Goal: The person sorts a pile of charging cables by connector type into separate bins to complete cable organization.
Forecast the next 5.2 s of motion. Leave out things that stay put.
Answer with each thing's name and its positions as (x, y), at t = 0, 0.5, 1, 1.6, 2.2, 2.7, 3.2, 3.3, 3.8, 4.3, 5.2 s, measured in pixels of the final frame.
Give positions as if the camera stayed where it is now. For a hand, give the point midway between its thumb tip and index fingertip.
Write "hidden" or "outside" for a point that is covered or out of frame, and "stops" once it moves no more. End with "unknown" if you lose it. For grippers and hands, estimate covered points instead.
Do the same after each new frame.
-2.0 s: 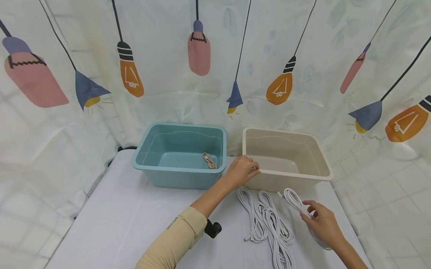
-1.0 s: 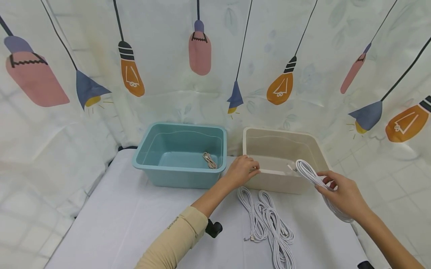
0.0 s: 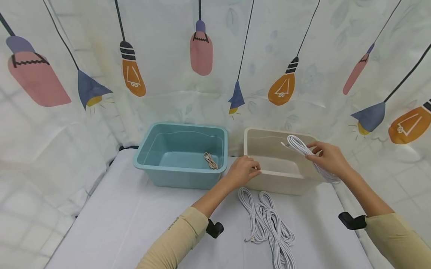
coiled white cable: (312, 158) (302, 145) (283, 157) (279, 167) stops
large coil of white cable: (279, 241) (279, 241) (279, 241) (279, 241) (279, 241) (279, 241) (279, 241) (279, 241) (279, 242) (282, 239) (290, 230)
right hand: (302, 153) (293, 141) (291, 134) (294, 142) (295, 167) (283, 193) (273, 213) (272, 217) (269, 229) (273, 225) (280, 217)

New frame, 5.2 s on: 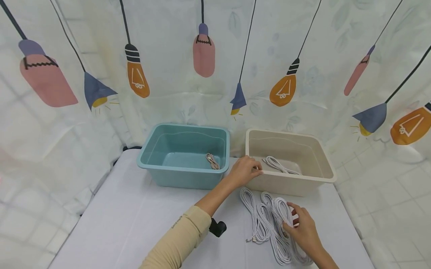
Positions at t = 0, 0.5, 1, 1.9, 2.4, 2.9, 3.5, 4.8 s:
large coil of white cable: (292, 230) (299, 221) (305, 212) (315, 187) (312, 170) (305, 156) (304, 148) (279, 167)
right hand: (281, 217) (289, 207) (295, 200) (303, 174) (298, 157) (291, 147) (292, 140) (298, 145)

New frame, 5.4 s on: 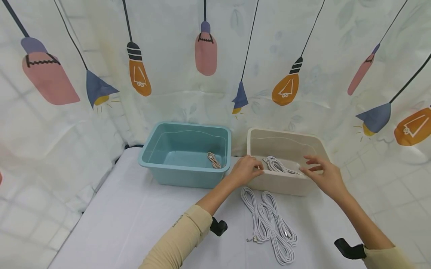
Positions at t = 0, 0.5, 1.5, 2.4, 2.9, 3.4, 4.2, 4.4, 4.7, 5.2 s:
coiled white cable: (279, 218) (279, 218) (279, 218) (280, 215) (286, 213) (293, 213) (305, 203) (307, 197) (309, 184) (311, 166)
right hand: (299, 164) (291, 184) (274, 212) (275, 215) (280, 213) (287, 212) (298, 201) (299, 195) (301, 182) (303, 163)

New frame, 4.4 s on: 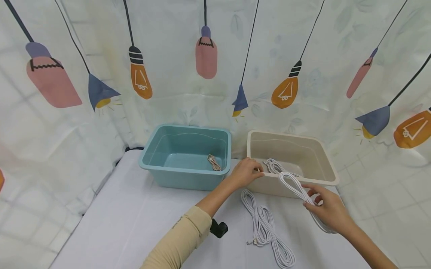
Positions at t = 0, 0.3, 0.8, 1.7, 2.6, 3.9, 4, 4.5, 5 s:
coiled white cable: (306, 200) (308, 186) (310, 168) (312, 150) (287, 168) stops
right hand: (299, 197) (301, 184) (303, 165) (306, 146) (308, 144) (297, 181) (294, 185) (278, 205) (268, 222)

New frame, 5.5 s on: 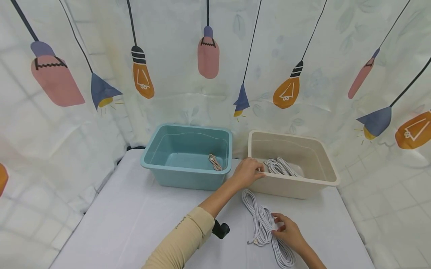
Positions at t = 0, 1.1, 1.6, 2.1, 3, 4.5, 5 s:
coiled white cable: (275, 238) (278, 233) (284, 230) (289, 226) (307, 215) (306, 166) (300, 156)
right hand: (267, 227) (269, 223) (274, 218) (275, 212) (291, 200) (291, 155) (285, 146)

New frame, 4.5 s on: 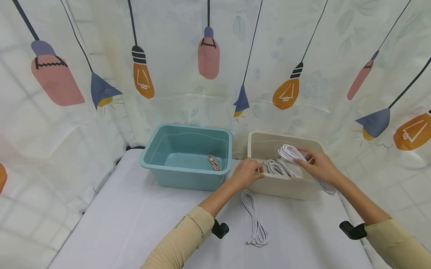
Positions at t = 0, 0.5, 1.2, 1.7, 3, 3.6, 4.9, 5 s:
coiled white cable: (306, 167) (300, 156) (293, 146) (274, 168) stops
right hand: (291, 156) (285, 147) (280, 138) (280, 136) (284, 169) (268, 195) (250, 218) (251, 218)

